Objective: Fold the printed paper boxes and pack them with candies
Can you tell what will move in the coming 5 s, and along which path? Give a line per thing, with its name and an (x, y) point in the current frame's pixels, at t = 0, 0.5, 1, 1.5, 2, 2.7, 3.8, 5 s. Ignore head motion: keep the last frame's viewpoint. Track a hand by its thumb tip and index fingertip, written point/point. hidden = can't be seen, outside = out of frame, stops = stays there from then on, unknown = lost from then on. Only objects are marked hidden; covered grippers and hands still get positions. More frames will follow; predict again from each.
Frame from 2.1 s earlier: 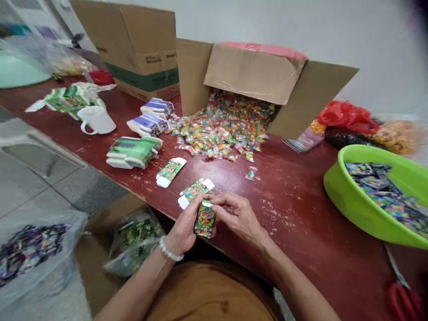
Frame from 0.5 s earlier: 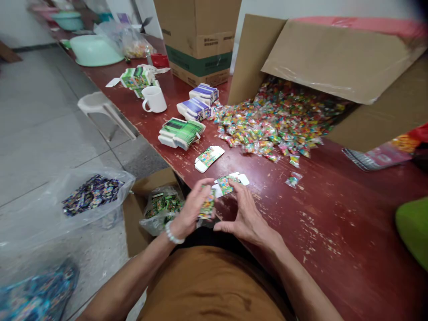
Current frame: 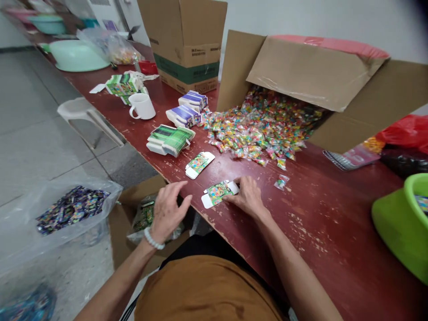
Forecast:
green printed candy box: (219, 192) (229, 210) (224, 217) (224, 218) (233, 206) (234, 218) (230, 218) (229, 193)
small clear candy packet: (282, 182) (282, 182) (282, 182) (282, 182) (282, 182) (282, 182) (282, 182) (254, 191)
left hand: (190, 195)/(188, 183) (232, 222)/(236, 223) (230, 228)/(233, 237) (238, 233)/(233, 234) (236, 207)/(230, 190) (235, 204)/(233, 202) (228, 192)/(240, 194) (226, 190)/(215, 188)
right hand: (226, 193)/(235, 185) (240, 194)/(234, 194) (231, 213)/(231, 209) (233, 218)/(230, 208) (239, 199)/(239, 192) (241, 200)/(241, 195) (239, 200)/(237, 203) (256, 192)/(260, 183)

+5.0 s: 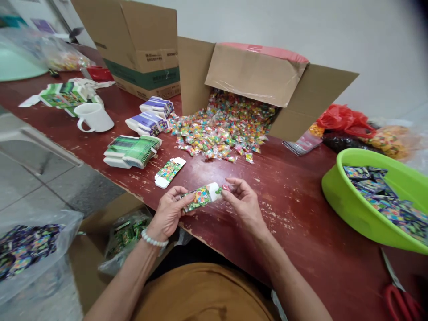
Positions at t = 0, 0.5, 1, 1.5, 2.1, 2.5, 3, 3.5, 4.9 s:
green printed candy box: (199, 197) (207, 212) (205, 216) (202, 220) (201, 219) (205, 215) hidden hidden hidden
green printed candy box: (170, 170) (170, 170) (170, 170) (170, 170) (170, 170) (170, 170) (170, 170) (172, 171) (205, 208)
left hand: (196, 195)/(186, 194) (214, 220)/(215, 203) (206, 196)/(219, 203) (200, 192)/(216, 200) (203, 194)/(217, 192) (200, 192)/(212, 193) (129, 216)/(122, 201) (178, 181)/(165, 168) (209, 218)/(209, 213)
right hand: (223, 191)/(228, 181) (217, 195)/(214, 187) (217, 199)/(215, 188) (209, 204)/(207, 207) (207, 209)/(208, 209) (206, 228)/(203, 200) (199, 221)/(197, 205) (199, 222)/(195, 212) (216, 204)/(214, 206)

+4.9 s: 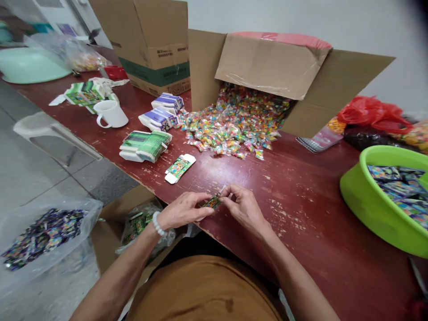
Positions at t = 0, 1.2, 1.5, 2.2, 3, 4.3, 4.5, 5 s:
green printed candy box: (212, 202) (217, 200) (219, 207) (215, 213) (210, 208) (209, 205) (217, 214) (214, 204)
left hand: (216, 213)/(216, 208) (216, 201)/(207, 182) (217, 199)/(214, 193) (215, 192)/(222, 193) (211, 184)/(222, 185) (213, 208)/(211, 191) (223, 217)/(225, 206) (213, 187)/(224, 192)
right hand: (223, 199)/(222, 201) (223, 189)/(226, 181) (223, 191)/(223, 192) (224, 194)/(223, 196) (216, 199)/(212, 198) (224, 193)/(220, 192) (223, 191)/(221, 186) (226, 185)/(226, 178)

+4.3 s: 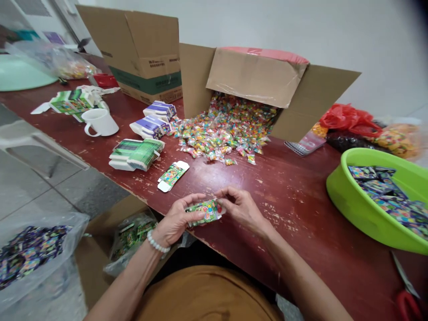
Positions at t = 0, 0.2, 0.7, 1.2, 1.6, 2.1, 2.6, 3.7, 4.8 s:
green printed candy box: (203, 212) (212, 221) (209, 211) (208, 217) (205, 216) (204, 215) (199, 218) hidden hidden
green printed candy box: (173, 176) (173, 176) (173, 176) (173, 176) (173, 176) (173, 176) (173, 176) (175, 174) (211, 232)
left hand: (208, 215)/(206, 198) (218, 224)/(220, 212) (207, 193)/(218, 199) (211, 198)/(217, 198) (202, 189)/(217, 190) (205, 192)/(211, 195) (203, 202)/(207, 196) (179, 182)/(169, 171) (208, 239)/(225, 241)
right hand: (219, 200)/(215, 199) (217, 197)/(215, 193) (220, 191)/(220, 184) (213, 203)/(211, 195) (212, 203)/(208, 205) (207, 209)/(205, 204) (191, 233)/(196, 196) (205, 211)/(205, 202) (215, 201)/(208, 195)

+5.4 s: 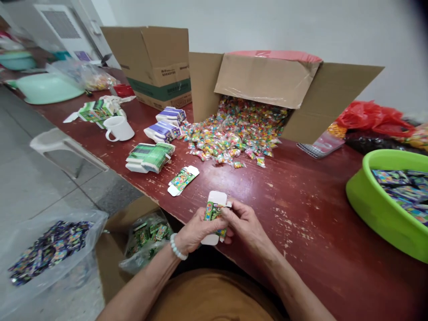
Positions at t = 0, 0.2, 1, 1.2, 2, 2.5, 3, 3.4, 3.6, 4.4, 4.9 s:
green printed candy box: (215, 217) (221, 207) (221, 224) (219, 227) (217, 222) (216, 222) (217, 223) (217, 223) (217, 225) stops
left hand: (230, 219)/(229, 223) (226, 216)/(222, 202) (223, 210)/(220, 209) (223, 208)/(215, 202) (214, 197)/(232, 204) (216, 195)/(227, 220) (216, 198)/(227, 200) (213, 197)/(228, 200) (216, 199)/(231, 210) (217, 199)/(231, 212) (219, 200)/(231, 201)
right hand: (221, 209)/(215, 204) (225, 201)/(220, 203) (227, 201)/(230, 203) (226, 205)/(227, 203) (222, 203)/(223, 207) (221, 205)/(220, 202) (225, 201)/(224, 207) (221, 207)/(224, 208) (219, 208)/(218, 208) (222, 209)/(218, 213) (222, 206)/(224, 213)

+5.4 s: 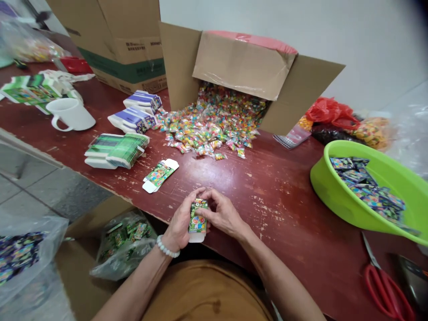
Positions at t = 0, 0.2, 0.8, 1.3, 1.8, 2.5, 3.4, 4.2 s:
green printed candy box: (199, 218) (195, 208) (182, 206) (174, 200) (181, 211) (181, 262) (170, 267) (168, 250)
small clear candy packet: (219, 156) (219, 156) (213, 158) (207, 170) hidden hidden hidden hidden
left hand: (200, 194)/(205, 188) (203, 197)/(198, 184) (183, 201)/(177, 195) (178, 208)/(179, 201) (189, 230)/(194, 204) (174, 230)/(202, 235) (171, 219)/(194, 220) (169, 214)/(199, 208)
right hand: (196, 211)/(200, 204) (206, 175)/(207, 171) (218, 162)/(219, 153) (206, 172)/(210, 172) (187, 200)/(185, 189) (190, 236)/(189, 212) (182, 249)/(179, 249) (173, 235)/(182, 232)

